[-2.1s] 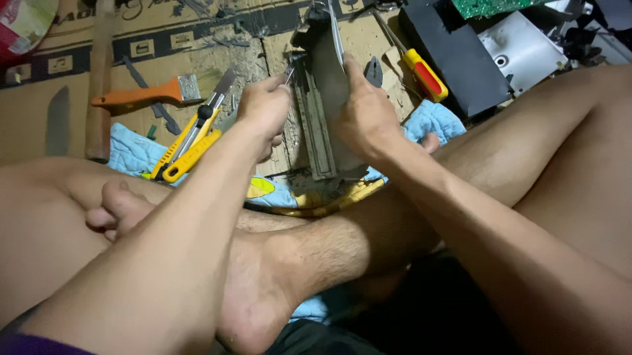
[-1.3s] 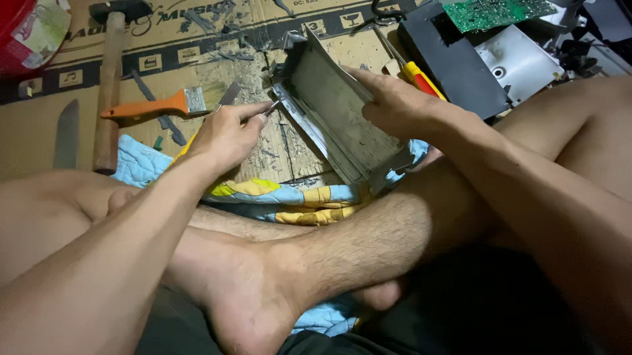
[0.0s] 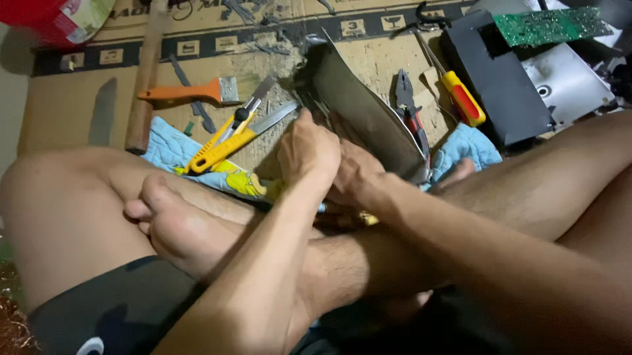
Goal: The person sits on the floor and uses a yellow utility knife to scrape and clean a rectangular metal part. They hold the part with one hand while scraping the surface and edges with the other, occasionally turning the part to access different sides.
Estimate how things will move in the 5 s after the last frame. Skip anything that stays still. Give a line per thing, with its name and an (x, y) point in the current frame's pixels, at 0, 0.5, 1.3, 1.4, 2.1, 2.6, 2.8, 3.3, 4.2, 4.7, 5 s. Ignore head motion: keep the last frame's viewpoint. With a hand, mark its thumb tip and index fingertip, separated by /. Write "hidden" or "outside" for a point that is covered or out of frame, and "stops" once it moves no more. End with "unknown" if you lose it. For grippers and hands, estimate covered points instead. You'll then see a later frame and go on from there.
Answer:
gray rectangular metal casing: (357, 110) (338, 97) (385, 134) (382, 133) (375, 132) (377, 134) (378, 134) (376, 134) (375, 137) (371, 132) (372, 132)
small yellow-handled flathead screwdriver: hidden hidden (321, 93) (324, 93) (346, 94) (352, 83) hidden hidden (355, 79) (347, 85) (349, 83)
left hand: (315, 130)/(308, 116) (310, 114)/(308, 115) (319, 119)/(325, 98) (332, 106)/(334, 93) (346, 101)/(343, 89) (342, 104)/(345, 87) (340, 102)/(351, 92) (341, 87)/(350, 78) (343, 89)/(344, 76) (338, 96)/(340, 84) (340, 104)/(342, 85)
right hand: (313, 176)/(316, 165) (350, 103)/(355, 86) (440, 47)/(430, 50) (431, 44)/(415, 34) (408, 55)/(415, 40) (404, 56)/(408, 39) (400, 55)/(408, 39) stops

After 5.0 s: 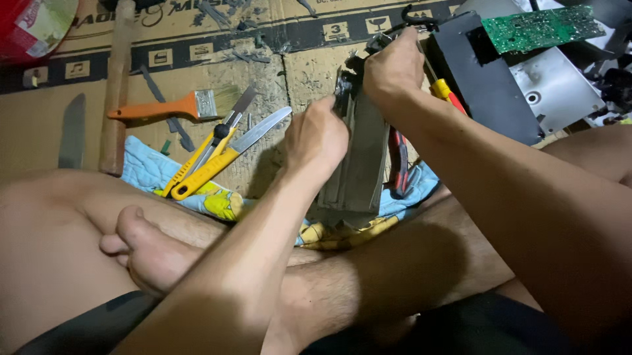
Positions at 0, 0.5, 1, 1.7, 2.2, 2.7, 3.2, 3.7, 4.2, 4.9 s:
small yellow-handled flathead screwdriver: (336, 99) (333, 100) (331, 97) (329, 93) (328, 88) (328, 84) (333, 80) (334, 82) (335, 84) (337, 64)
left hand: (326, 122)/(329, 99) (326, 116)/(331, 100) (320, 117)/(333, 101) (302, 118)/(325, 94) (307, 103)/(324, 90) (293, 111)/(328, 87) (318, 100)/(335, 84) (341, 97)/(346, 95) (338, 98)/(335, 103) (346, 87)/(337, 82)

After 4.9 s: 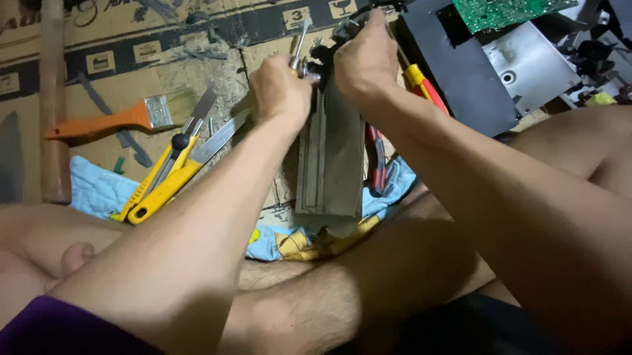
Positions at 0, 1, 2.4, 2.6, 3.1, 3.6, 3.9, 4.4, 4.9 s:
small yellow-handled flathead screwdriver: (297, 54) (268, 52) hidden hidden (260, 92) (260, 89) (259, 88) (265, 77) (270, 65)
left hand: (310, 79)/(300, 75) (289, 71)/(263, 71) (280, 113)/(294, 94) (287, 115)/(291, 108) (276, 123)/(292, 87) (278, 118)/(292, 126) (291, 113)/(293, 85) (275, 115)/(293, 111) (283, 102)/(298, 120)
right hand: (359, 52)/(364, 30) (364, 54)/(364, 32) (342, 47)/(361, 20) (345, 49)/(364, 17) (346, 48)/(360, 15) (345, 49)/(364, 4) (345, 49)/outside (343, 46)/(367, 2) (349, 45)/(362, 7)

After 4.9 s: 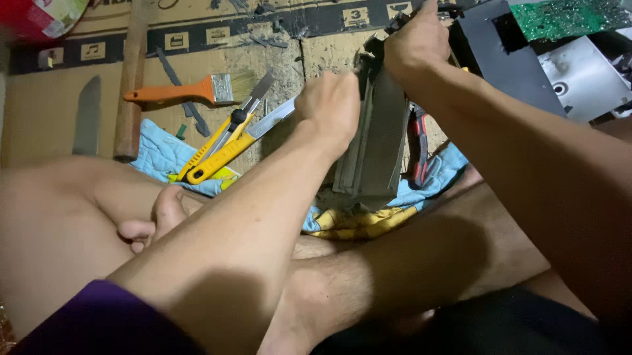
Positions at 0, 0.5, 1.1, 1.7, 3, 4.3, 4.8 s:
small yellow-handled flathead screwdriver: (331, 55) (338, 45) (362, 35) (372, 35) (376, 47) (270, 61) (334, 95)
left hand: (338, 89)/(350, 107) (341, 57)/(336, 63) (360, 63)/(353, 63) (353, 63)/(354, 71) (363, 60)/(354, 67) (275, 95)/(258, 99) (335, 118)/(341, 118)
right hand: (403, 46)/(420, 12) (403, 44)/(421, 23) (408, 50)/(422, 25) (412, 50)/(423, 19) (420, 52)/(422, 30) (396, 117)/(401, 88) (401, 128)/(406, 121)

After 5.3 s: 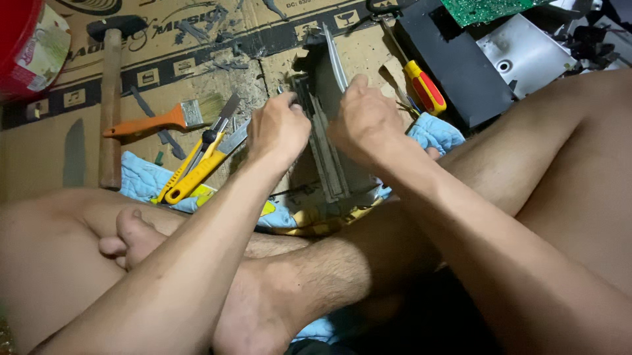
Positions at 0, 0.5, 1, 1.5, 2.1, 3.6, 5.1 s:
gray rectangular metal casing: (323, 113) (322, 118) (329, 109) (330, 99) (338, 98) (335, 118) (307, 129)
small yellow-handled flathead screwdriver: (282, 93) (280, 95) hidden hidden hidden hidden (265, 62)
left hand: (296, 111)/(301, 102) (297, 118)/(292, 97) (306, 106)/(309, 98) (313, 101)/(312, 97) (317, 106)/(319, 102) (294, 94)/(296, 97) (272, 96)/(260, 90)
right hand: (345, 97)/(351, 105) (350, 127)/(342, 70) (342, 131)/(343, 74) (336, 123)/(338, 74) (348, 137)/(350, 77) (352, 141)/(353, 85) (332, 140)/(320, 84)

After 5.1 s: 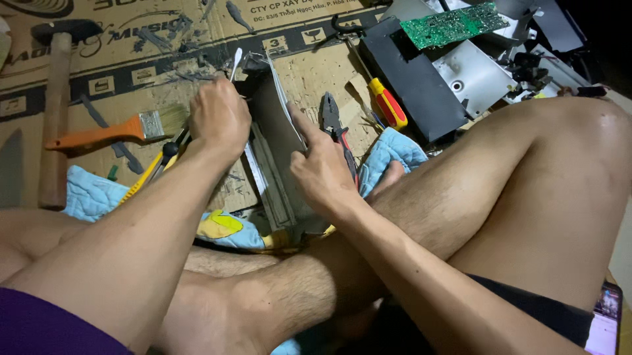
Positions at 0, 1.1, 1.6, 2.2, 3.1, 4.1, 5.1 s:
gray rectangular metal casing: (276, 143) (282, 141) (283, 139) (277, 140) (286, 138) (294, 141) (297, 135)
small yellow-handled flathead screwdriver: (233, 74) (218, 84) (216, 105) (213, 91) (225, 106) (272, 139) (270, 118)
left hand: (241, 108)/(228, 102) (228, 96)/(228, 106) (224, 91)/(231, 102) (224, 82)/(225, 94) (238, 101)/(244, 113) (267, 167)/(276, 159) (277, 133)/(280, 126)
right hand: (302, 154)/(290, 99) (306, 154)/(295, 98) (314, 152)/(301, 93) (311, 155)/(297, 98) (322, 144)/(320, 90) (313, 159)/(317, 102) (311, 157)/(317, 103)

